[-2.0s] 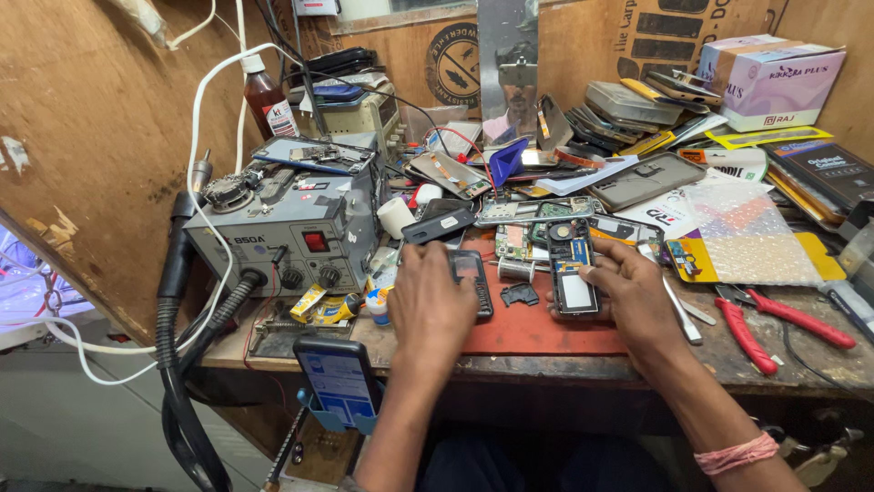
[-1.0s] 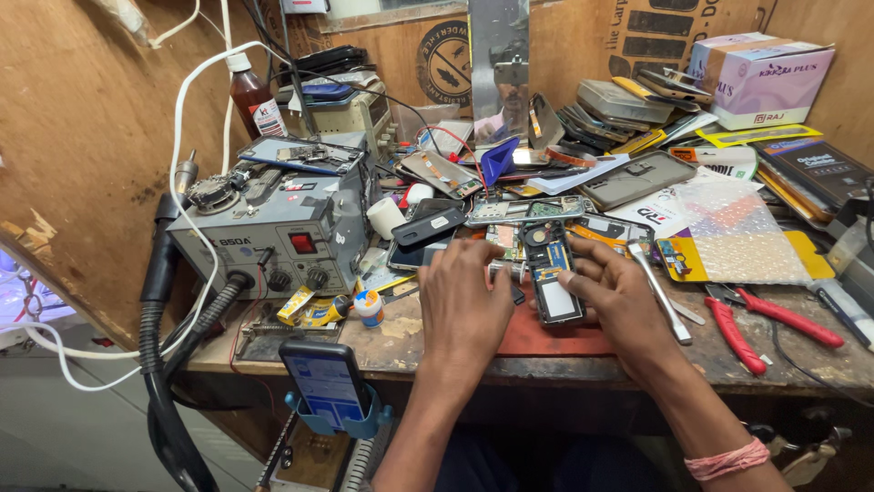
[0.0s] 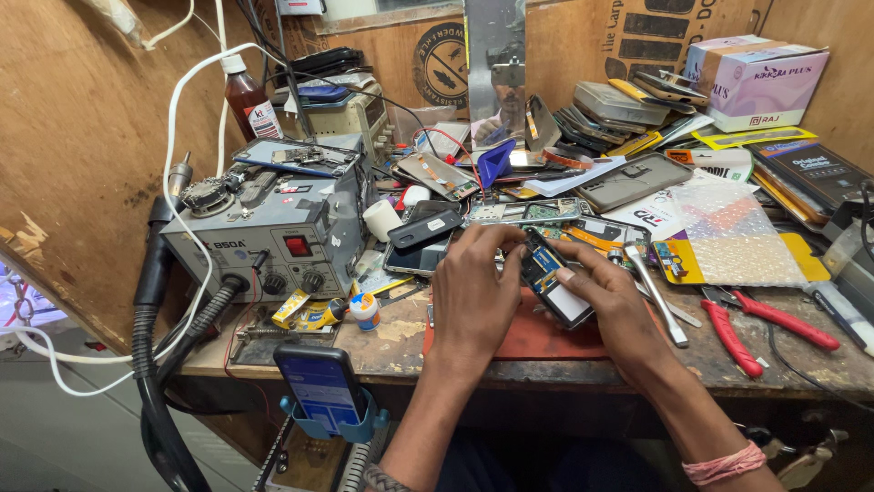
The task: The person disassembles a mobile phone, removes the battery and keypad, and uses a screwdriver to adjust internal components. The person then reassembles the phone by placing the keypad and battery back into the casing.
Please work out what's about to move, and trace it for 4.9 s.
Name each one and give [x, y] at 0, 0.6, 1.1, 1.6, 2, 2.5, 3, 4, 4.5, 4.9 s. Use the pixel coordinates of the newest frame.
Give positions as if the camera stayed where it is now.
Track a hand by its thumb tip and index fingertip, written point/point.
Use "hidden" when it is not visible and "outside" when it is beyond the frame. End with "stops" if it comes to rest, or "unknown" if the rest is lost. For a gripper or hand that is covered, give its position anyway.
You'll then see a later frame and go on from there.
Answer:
opened black phone body with circuit board and white label: [552, 279] [553, 278] [548, 284] [547, 282] [545, 283] [543, 286] [544, 296] stops
left hand: [520, 247]/[518, 236] [514, 261]/[511, 249] [514, 247]/[508, 238] [507, 246]/[503, 236] [507, 251]/[500, 241] [503, 255]/[501, 243] [505, 259]/[506, 251] [515, 258]/[513, 243] [518, 258]/[517, 242] [516, 259]/[518, 238]
right hand: [561, 271]/[545, 246] [561, 270]/[545, 242] [547, 280]/[535, 245] [542, 290]/[530, 247] [540, 293]/[528, 249] [539, 290]/[526, 253] [537, 296]/[529, 264] [532, 255]/[526, 245] [536, 256]/[531, 255] [534, 250]/[530, 246]

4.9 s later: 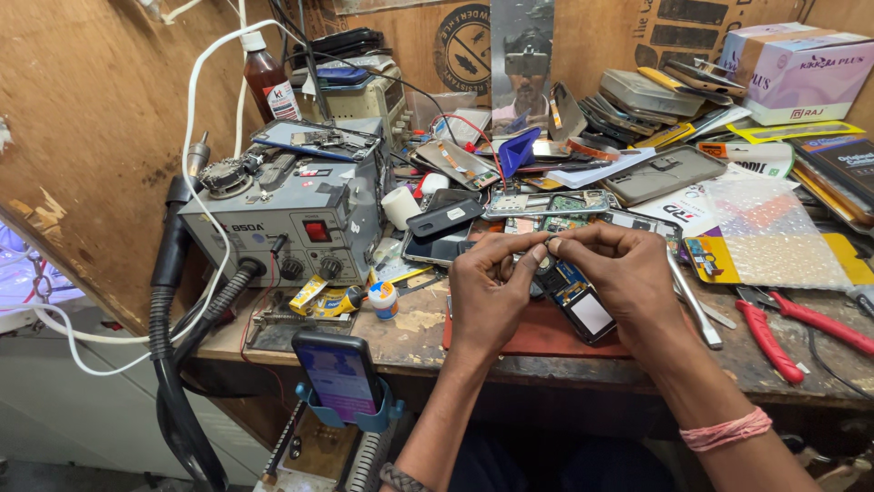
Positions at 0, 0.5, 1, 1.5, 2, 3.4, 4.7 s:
opened black phone body with circuit board and white label: [574, 295] [574, 298] [571, 298] [567, 270] [577, 271] [575, 271] [566, 277]
left hand: [541, 251]/[544, 229] [544, 248]/[540, 236] [543, 249]/[531, 252] [558, 218]/[554, 208] [575, 224]/[578, 210] [575, 227]/[571, 211] [545, 225]/[547, 210]
right hand: [559, 243]/[554, 239] [555, 251]/[553, 240] [547, 254]/[547, 241] [570, 220]/[570, 205] [597, 228]/[595, 211] [593, 231]/[589, 214] [564, 253]/[568, 237]

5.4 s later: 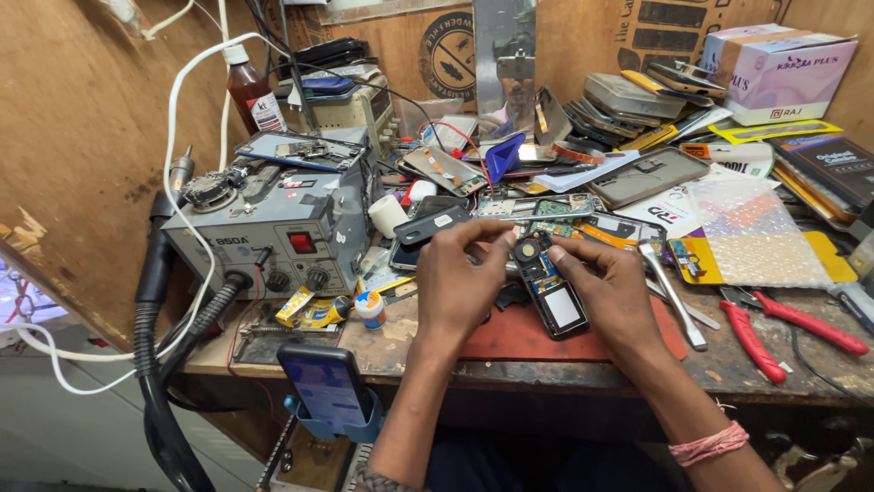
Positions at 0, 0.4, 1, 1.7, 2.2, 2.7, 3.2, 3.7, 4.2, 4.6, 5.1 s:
small black plastic phone cover piece: [511, 295] [511, 295] [511, 295] [511, 295] [496, 275] [493, 308] [497, 320] [514, 320] [509, 295] [543, 238] [543, 241]
left hand: [512, 235]/[507, 224] [531, 246]/[524, 229] [519, 242]/[515, 223] [498, 290]/[482, 273] [491, 286]/[482, 275] [502, 320]/[484, 281] [472, 335]/[516, 301] [514, 307]/[504, 289] [506, 316]/[509, 281] [546, 259]/[538, 223] [541, 263]/[541, 231]

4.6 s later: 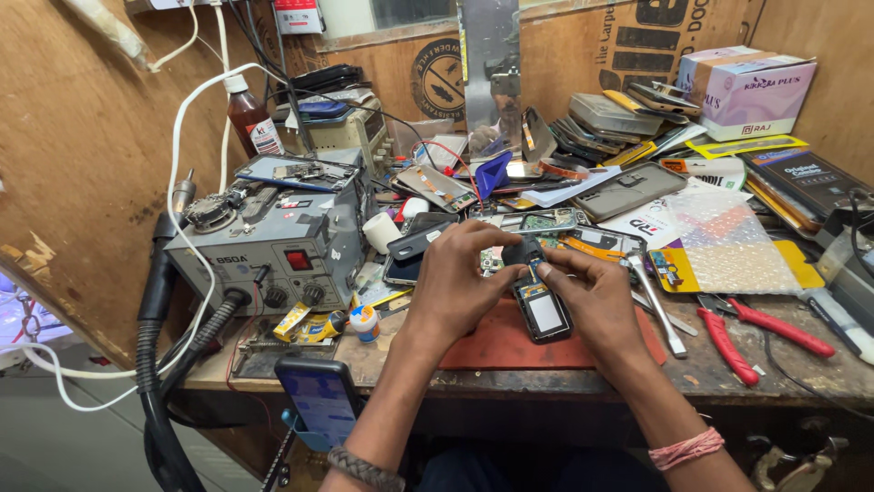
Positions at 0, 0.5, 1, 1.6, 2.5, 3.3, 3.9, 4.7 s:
small black plastic phone cover piece: [522, 253] [522, 256] [520, 258] [520, 257] [520, 256] [493, 255] [496, 256] [499, 263]
left hand: [526, 272]/[518, 239] [523, 276]/[521, 246] [520, 279]/[512, 243] [520, 277]/[512, 243] [519, 277]/[517, 240] [506, 269]/[484, 240] [506, 274]/[490, 244] [509, 279]/[494, 246]

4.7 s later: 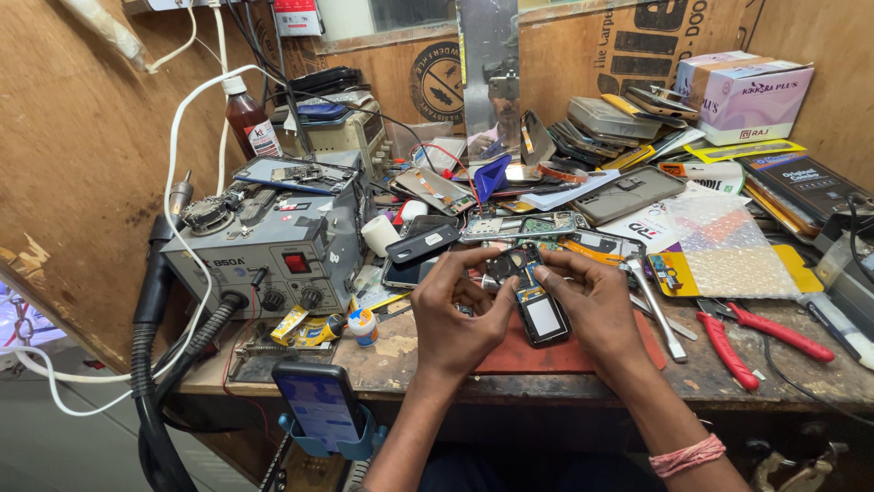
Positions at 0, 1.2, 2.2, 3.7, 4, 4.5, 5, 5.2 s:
small black plastic phone cover piece: [500, 268] [505, 266] [490, 325] hidden hidden hidden hidden [495, 329]
left hand: [510, 284]/[495, 251] [491, 265]/[490, 254] [596, 342]/[603, 322] [519, 243]/[516, 234] [516, 259]/[519, 239] [533, 268]/[534, 256] [512, 269]/[513, 234] [487, 309]/[496, 288]

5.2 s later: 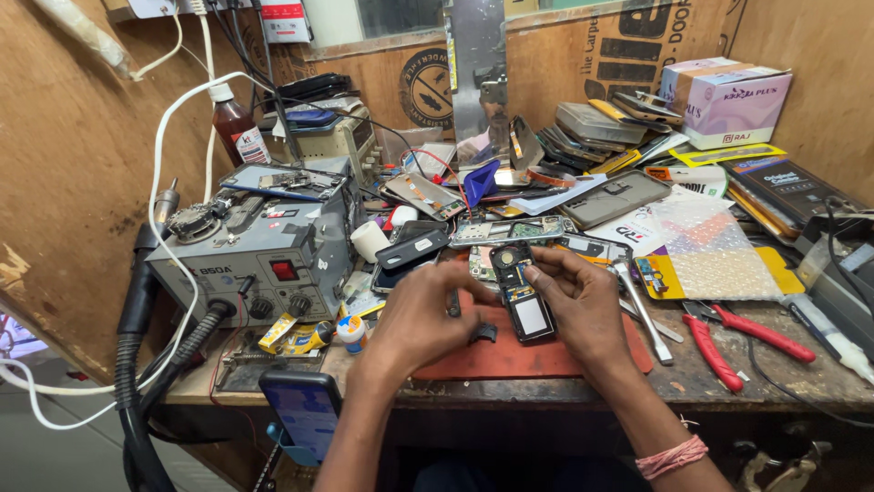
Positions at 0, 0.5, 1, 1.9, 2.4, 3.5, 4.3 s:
small black plastic phone cover piece: [483, 332] [475, 296] [510, 260] [512, 257] [512, 254] [518, 256] [522, 256]
left hand: [475, 311]/[484, 291] [483, 305]/[487, 280] [515, 264]/[514, 238] [506, 257]/[513, 235] [505, 259]/[504, 240] [512, 263]/[510, 239] [517, 260]/[516, 241]

